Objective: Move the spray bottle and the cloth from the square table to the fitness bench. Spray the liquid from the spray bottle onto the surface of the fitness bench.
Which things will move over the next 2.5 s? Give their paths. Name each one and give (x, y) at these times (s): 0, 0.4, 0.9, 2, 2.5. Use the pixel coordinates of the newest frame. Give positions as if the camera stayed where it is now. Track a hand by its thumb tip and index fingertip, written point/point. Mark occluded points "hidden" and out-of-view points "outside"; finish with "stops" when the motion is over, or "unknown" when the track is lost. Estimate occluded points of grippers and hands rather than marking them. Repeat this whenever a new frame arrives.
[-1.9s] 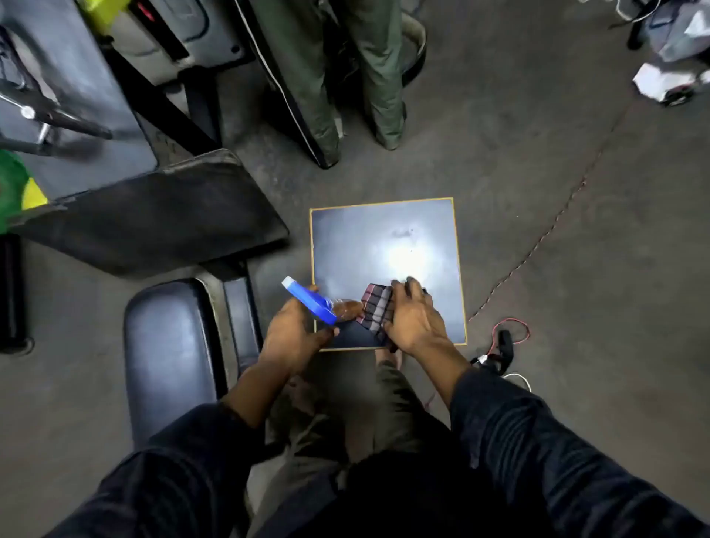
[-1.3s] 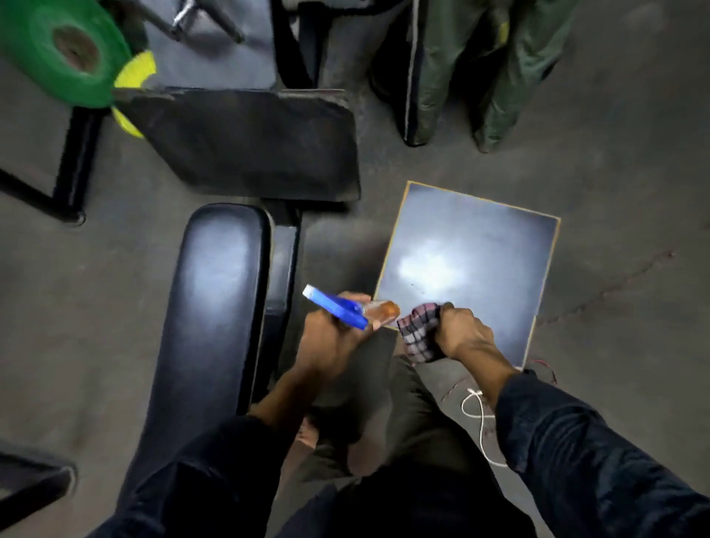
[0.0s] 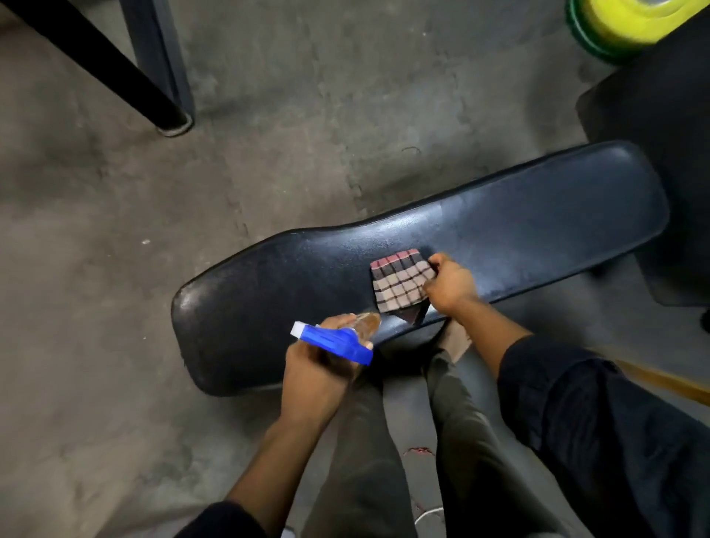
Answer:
clear spray bottle with blue trigger head: (348, 336) (496, 300) (640, 290) (607, 275) (547, 295)
folded checkered cloth: (402, 282) (390, 270) stops
left hand: (373, 343)/(375, 324) (526, 312)/(509, 309) (633, 311)/(613, 308) (569, 230)/(578, 201) (512, 234)/(512, 205)
right hand: (432, 285)/(429, 266) (571, 306)/(550, 249) (632, 309)/(645, 247) (613, 243)/(623, 265) (540, 268)/(557, 289)

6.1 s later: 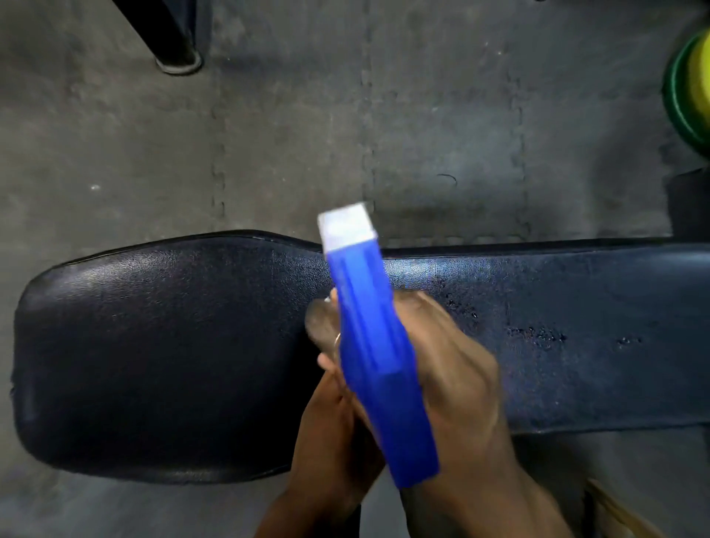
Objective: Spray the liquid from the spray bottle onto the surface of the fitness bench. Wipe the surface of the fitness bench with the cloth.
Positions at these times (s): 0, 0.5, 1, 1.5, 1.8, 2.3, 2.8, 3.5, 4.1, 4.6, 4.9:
folded checkered cloth: hidden hidden (422, 426) (596, 430) (694, 379) outside outside outside outside (624, 386) (664, 272)

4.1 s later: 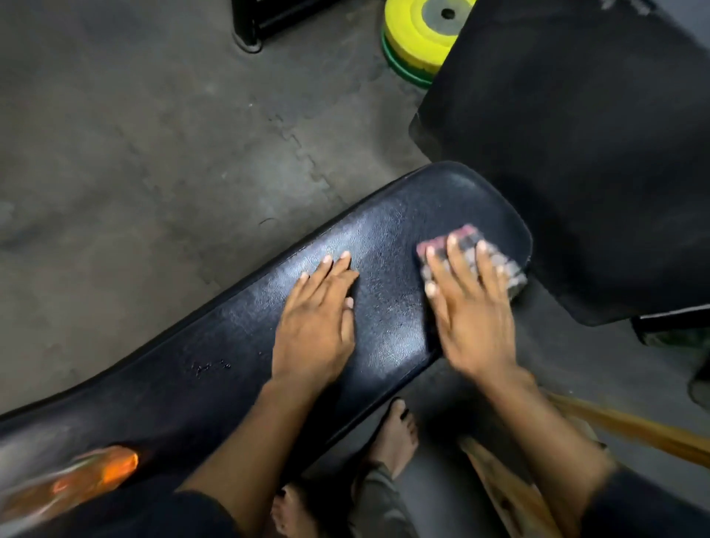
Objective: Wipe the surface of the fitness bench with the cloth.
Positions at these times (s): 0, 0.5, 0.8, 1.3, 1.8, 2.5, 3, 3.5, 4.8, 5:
folded checkered cloth: (469, 265) (367, 348) (355, 234) (381, 290) (384, 340) (340, 331) (284, 403) (224, 398) (209, 395) (236, 489)
left hand: (345, 303)/(353, 275) (253, 356)/(245, 315) (252, 354)/(244, 313) (250, 355)/(245, 316) (249, 356)/(246, 316) (237, 422)/(231, 382) (209, 522)/(198, 469) outside/(157, 525) (95, 525)/(67, 500) (83, 513)/(44, 473)
right hand: (432, 284)/(429, 249) (340, 394)/(317, 353) (308, 263)/(295, 227) (338, 315)/(334, 274) (352, 384)/(334, 341) (311, 373)/(288, 331) (265, 472)/(223, 431) (202, 463)/(160, 422) (159, 454)/(174, 375) outside/(195, 473)

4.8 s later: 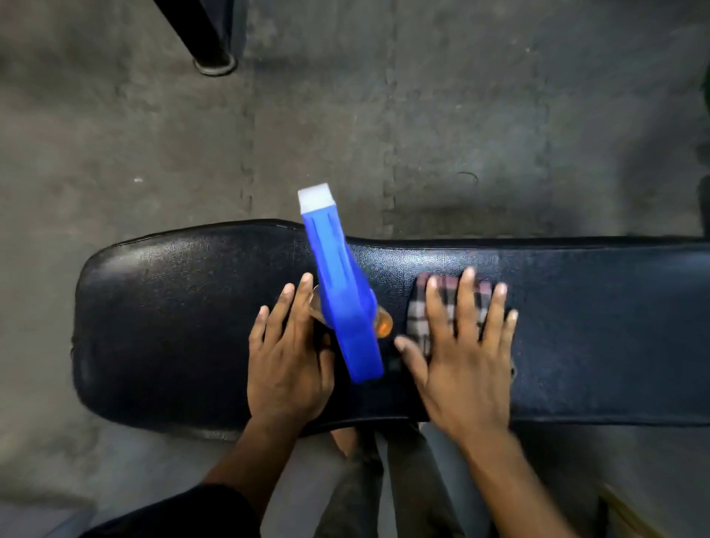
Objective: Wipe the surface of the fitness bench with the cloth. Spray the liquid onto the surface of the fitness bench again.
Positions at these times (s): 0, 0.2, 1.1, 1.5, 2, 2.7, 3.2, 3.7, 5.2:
clear spray bottle with blue trigger head: (349, 305) (349, 305) (349, 305) (349, 305) (349, 305) (298, 438) (354, 453) (269, 483) (416, 420)
folded checkered cloth: (455, 316) (420, 394) (443, 328) (419, 355) (423, 361) stops
left hand: (320, 344)/(306, 312) (326, 333)/(306, 284) (323, 341)/(314, 291) (323, 342)/(313, 289) (325, 341)/(313, 290) (245, 353)/(238, 313) (248, 352)/(243, 313) (194, 366)/(175, 320) (339, 345)/(338, 287)
right hand: (404, 334)/(440, 282) (373, 426)/(401, 361) (389, 342)/(435, 314) (371, 376)/(410, 323) (346, 394)/(426, 289) (219, 424)/(249, 366) (294, 429)/(318, 423) (167, 486)/(205, 459) (340, 430)/(370, 401)

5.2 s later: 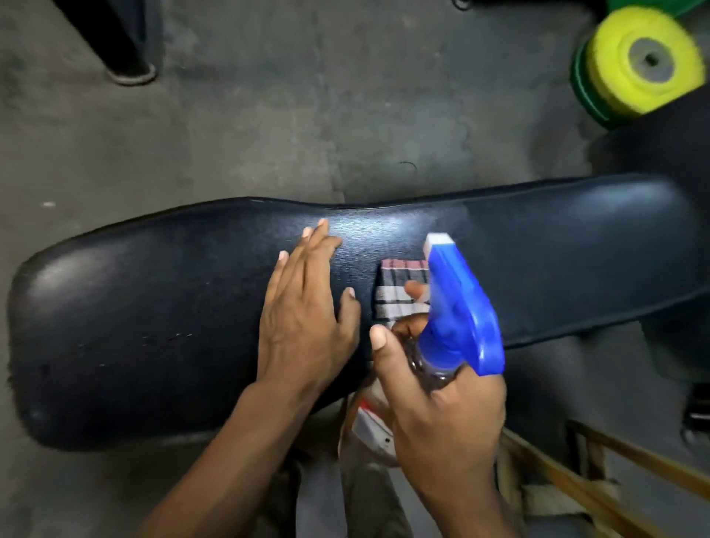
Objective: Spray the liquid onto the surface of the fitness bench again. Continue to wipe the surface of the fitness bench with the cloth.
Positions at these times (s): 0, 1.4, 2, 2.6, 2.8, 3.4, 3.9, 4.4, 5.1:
clear spray bottle with blue trigger head: (422, 368) (558, 248) (571, 266) stops
folded checkered cloth: (399, 293) (399, 293) (399, 293) (350, 278) (344, 342) (298, 310) (288, 232) (318, 271) (258, 257)
left hand: (345, 295)/(335, 238) (472, 301)/(471, 259) (425, 291)/(416, 251) (238, 277)/(219, 242) (224, 295)/(203, 256) (212, 296)/(200, 255) (210, 296)/(201, 255) (203, 293)/(204, 257) (92, 314)/(83, 273)
right hand: (387, 337)/(400, 318) (546, 274)/(604, 246) (502, 353)/(498, 334) (322, 283)/(336, 234) (325, 362)/(329, 311) (263, 328)/(248, 279) (258, 237)/(260, 195) (290, 282)/(299, 238) (230, 266)/(245, 222)

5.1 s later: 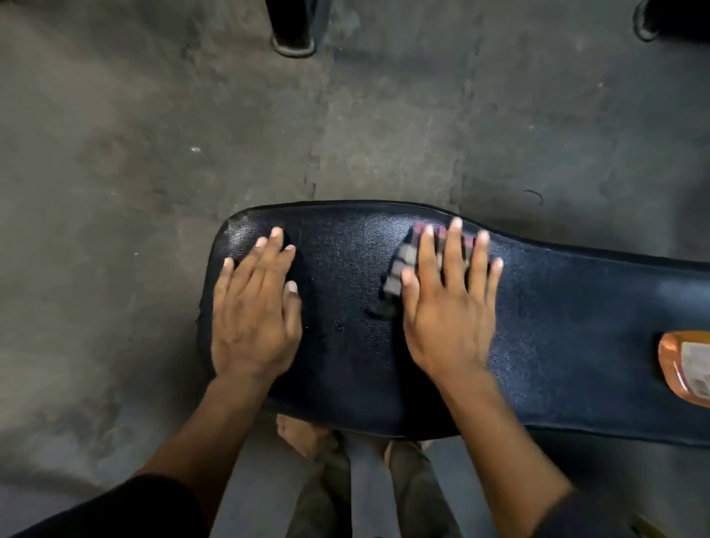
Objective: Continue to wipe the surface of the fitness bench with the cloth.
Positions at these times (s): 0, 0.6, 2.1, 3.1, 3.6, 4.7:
folded checkered cloth: (430, 268) (429, 290) (261, 255) (340, 292) (335, 375) outside
left hand: (286, 283)/(284, 242) (276, 282)/(285, 246) (225, 305)/(227, 254) (221, 300)/(226, 253) (224, 301)/(227, 254) outside/(533, 462)
right hand: (411, 273)/(430, 231) (412, 296)/(432, 254) (248, 266)/(261, 219) (341, 303)/(354, 257) (335, 390)/(341, 339) outside/(639, 484)

